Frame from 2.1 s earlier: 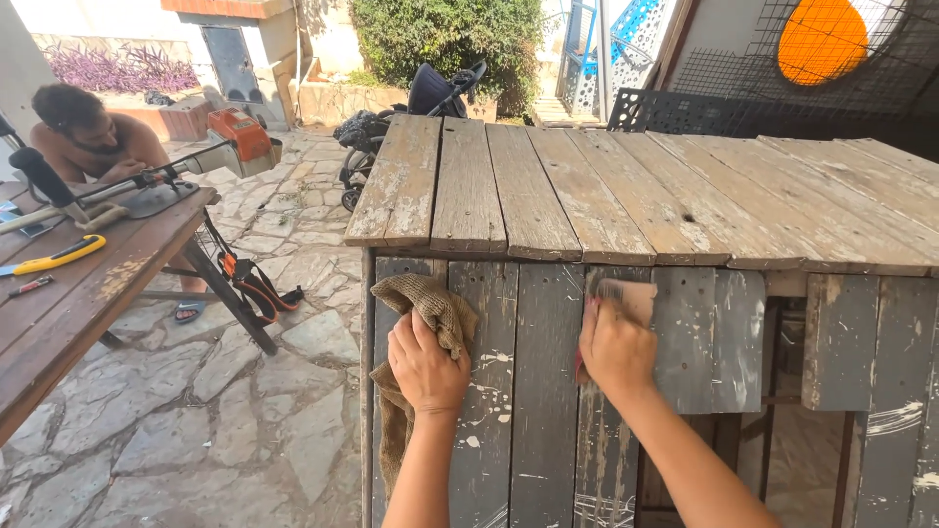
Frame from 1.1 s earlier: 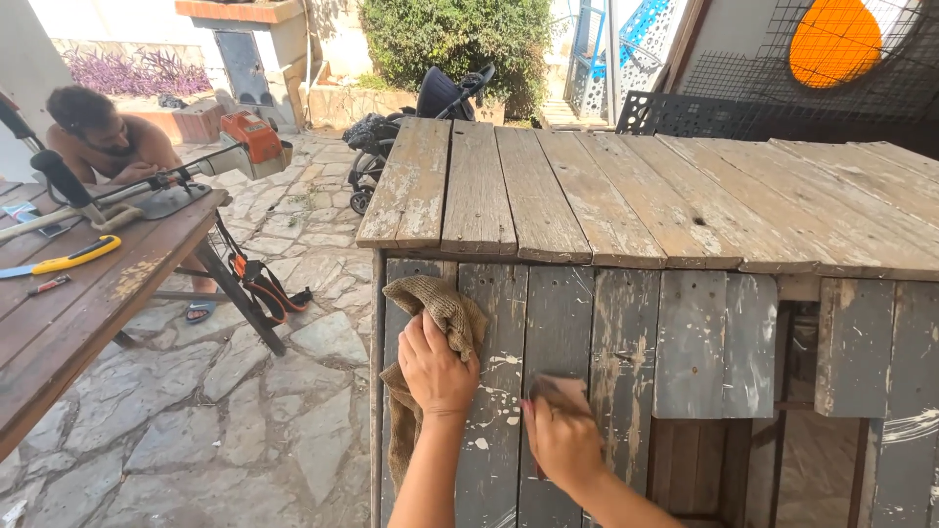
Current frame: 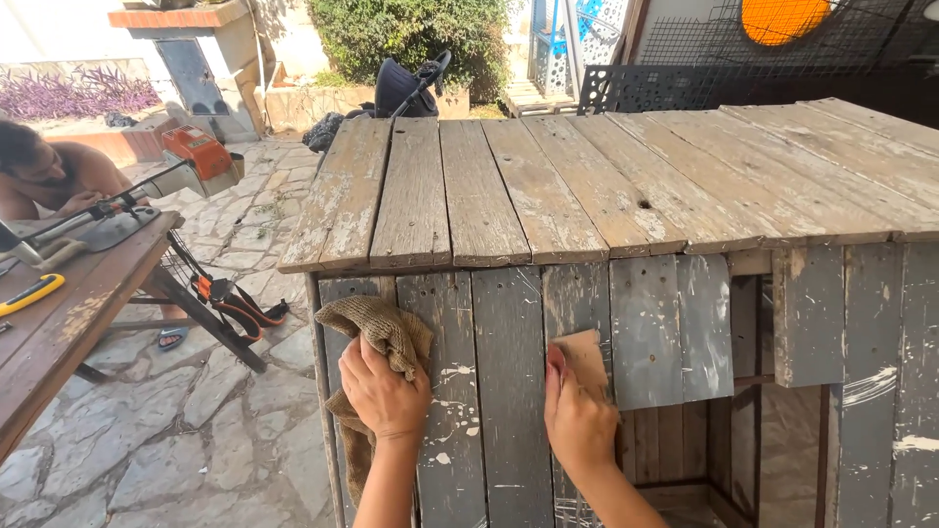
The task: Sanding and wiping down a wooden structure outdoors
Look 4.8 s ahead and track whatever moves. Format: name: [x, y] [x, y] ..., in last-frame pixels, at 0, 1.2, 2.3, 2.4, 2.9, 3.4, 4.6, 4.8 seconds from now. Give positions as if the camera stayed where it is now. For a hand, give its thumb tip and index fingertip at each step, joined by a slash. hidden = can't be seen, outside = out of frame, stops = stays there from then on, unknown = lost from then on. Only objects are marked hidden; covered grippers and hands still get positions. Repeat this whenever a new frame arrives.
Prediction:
sandpaper sheet: [580, 362] [613, 397] [620, 451] [632, 393] [596, 302] [595, 322] [614, 417] [618, 406]
right hand: [553, 375]/[559, 375] [575, 402]/[586, 410] [607, 464]/[612, 458] [623, 420]/[627, 397] [579, 321]/[569, 290] [584, 357]/[566, 322] [576, 433]/[584, 396] [576, 429]/[590, 393]

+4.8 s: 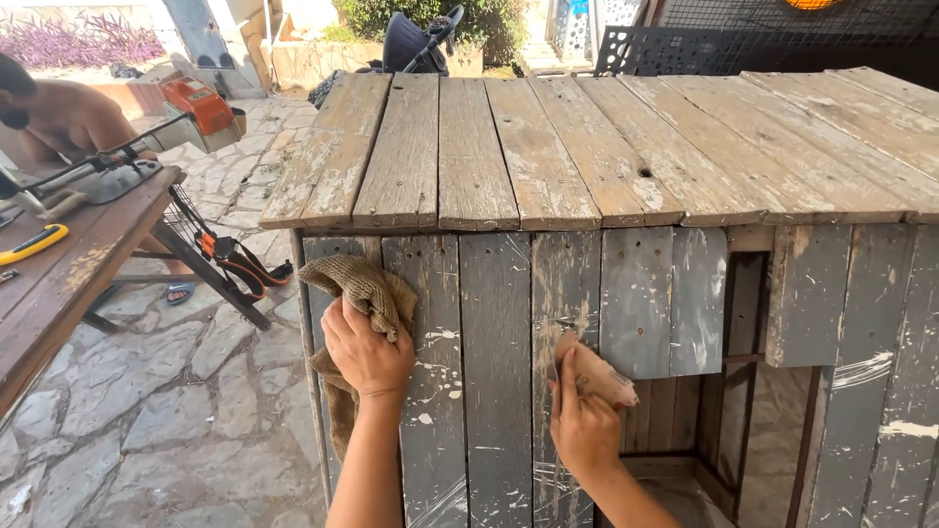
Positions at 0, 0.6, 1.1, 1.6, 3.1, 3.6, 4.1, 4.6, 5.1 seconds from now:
sandpaper sheet: [594, 373] [582, 412] [588, 363] [557, 390] [509, 412] [566, 313] [586, 293] [599, 317] [572, 273]
right hand: [552, 392]/[567, 358] [542, 420]/[561, 387] [550, 386]/[564, 350] [541, 394]/[532, 370] [506, 427]/[480, 409] [544, 327]/[554, 296] [550, 311]/[562, 269] [568, 328]/[579, 287] [533, 297]/[541, 261]

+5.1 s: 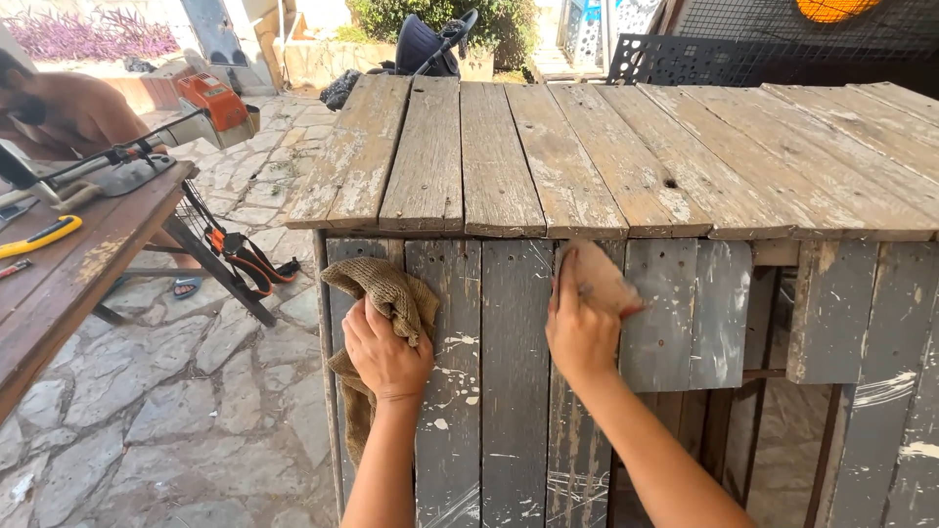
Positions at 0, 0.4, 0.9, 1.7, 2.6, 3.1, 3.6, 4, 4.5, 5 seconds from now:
sandpaper sheet: [599, 280] [598, 319] [618, 368] [627, 331] [623, 289] [626, 308] [590, 336] [588, 351] [607, 436] [617, 423]
right hand: [557, 304]/[567, 268] [553, 345]/[566, 312] [578, 384]/[587, 351] [592, 337]/[609, 294] [578, 307]/[594, 270] [586, 315]/[600, 286] [560, 364]/[564, 335] [567, 391]/[558, 355] [566, 445]/[575, 416] [576, 429]/[591, 400]

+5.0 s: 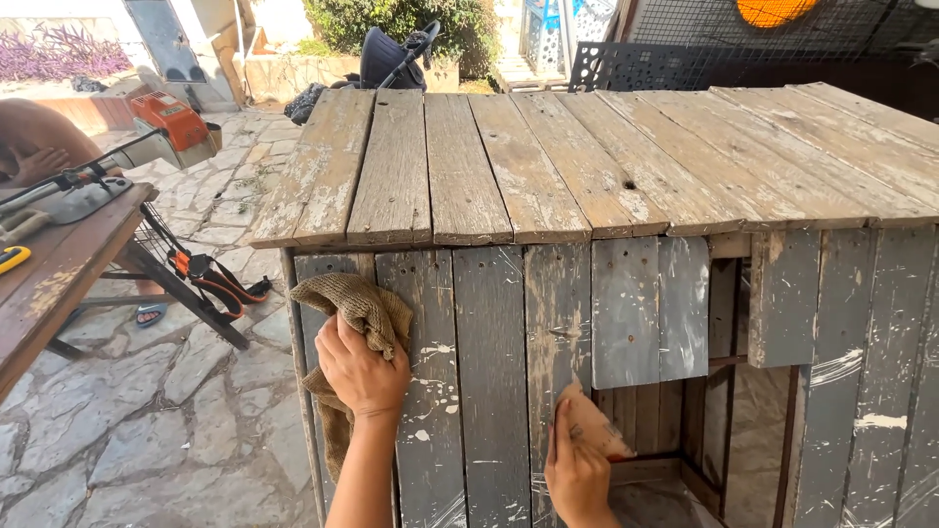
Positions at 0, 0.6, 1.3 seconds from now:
sandpaper sheet: [590, 422] [598, 422] [601, 404]
right hand: [551, 432]/[564, 402] [558, 429]/[570, 399] [559, 409]/[575, 379]

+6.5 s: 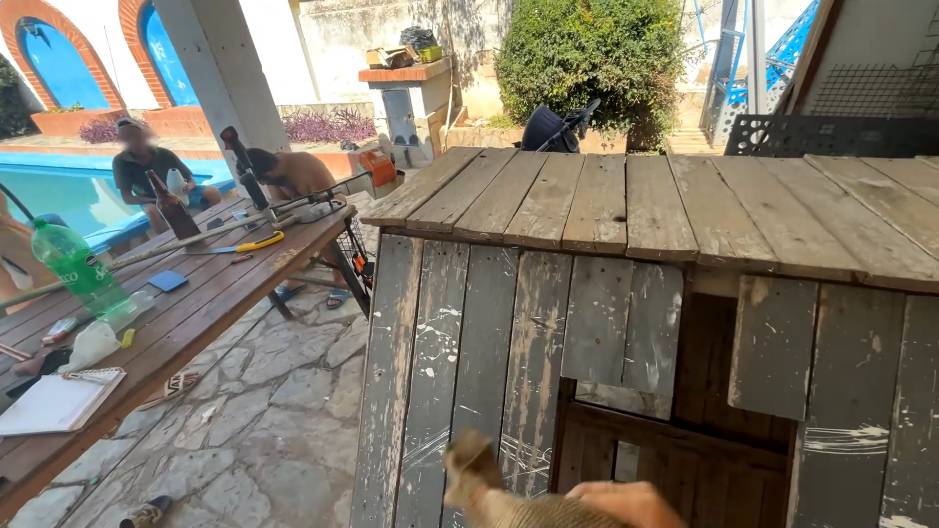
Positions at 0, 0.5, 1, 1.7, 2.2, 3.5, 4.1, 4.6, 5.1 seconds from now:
brown burlap cloth: [506, 496] [808, 214] [784, 208] [786, 205] [783, 206] [786, 201] [783, 207] [786, 198] [785, 200]
sandpaper sheet: hidden [445, 410] [529, 305] [545, 312] [531, 366] [600, 285] [590, 281] [590, 284] [597, 321]
right hand: [611, 501]/[592, 482] [788, 200]/[819, 221] [785, 190]/[809, 222] [783, 187]/[812, 210] [785, 183]/[813, 218] [784, 181]/[811, 214] [784, 185]/[804, 212] [783, 183]/[803, 212] [787, 181]/[812, 213]

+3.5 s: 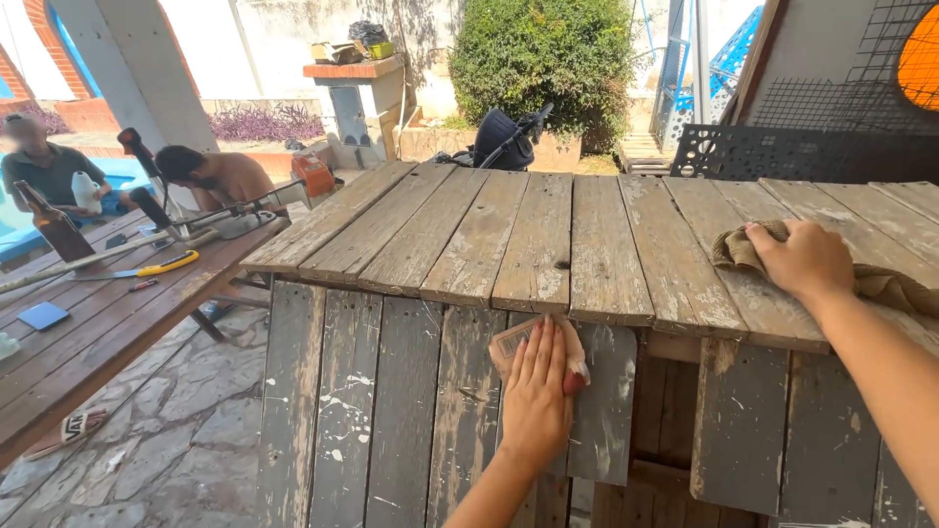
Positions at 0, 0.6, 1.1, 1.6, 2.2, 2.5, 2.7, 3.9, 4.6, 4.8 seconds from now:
sandpaper sheet: [538, 353] [526, 348] [526, 351] [534, 400] [543, 403] [540, 423] [546, 382] [536, 376] [522, 414] [514, 383]
left hand: [571, 384]/[558, 336] [562, 369]/[549, 324] [560, 384]/[550, 338] [568, 429]/[560, 382] [567, 428]/[571, 376] [565, 446]/[569, 397] [570, 413]/[570, 366] [569, 400]/[550, 355] [545, 436]/[532, 381] [547, 411]/[528, 364]
right hand: [749, 226]/[779, 265] [750, 231]/[770, 260] [749, 228]/[770, 263] [752, 225]/[780, 264] [763, 214]/[780, 232] [760, 219]/[788, 256] [758, 223]/[794, 260] [754, 224]/[784, 259] stops

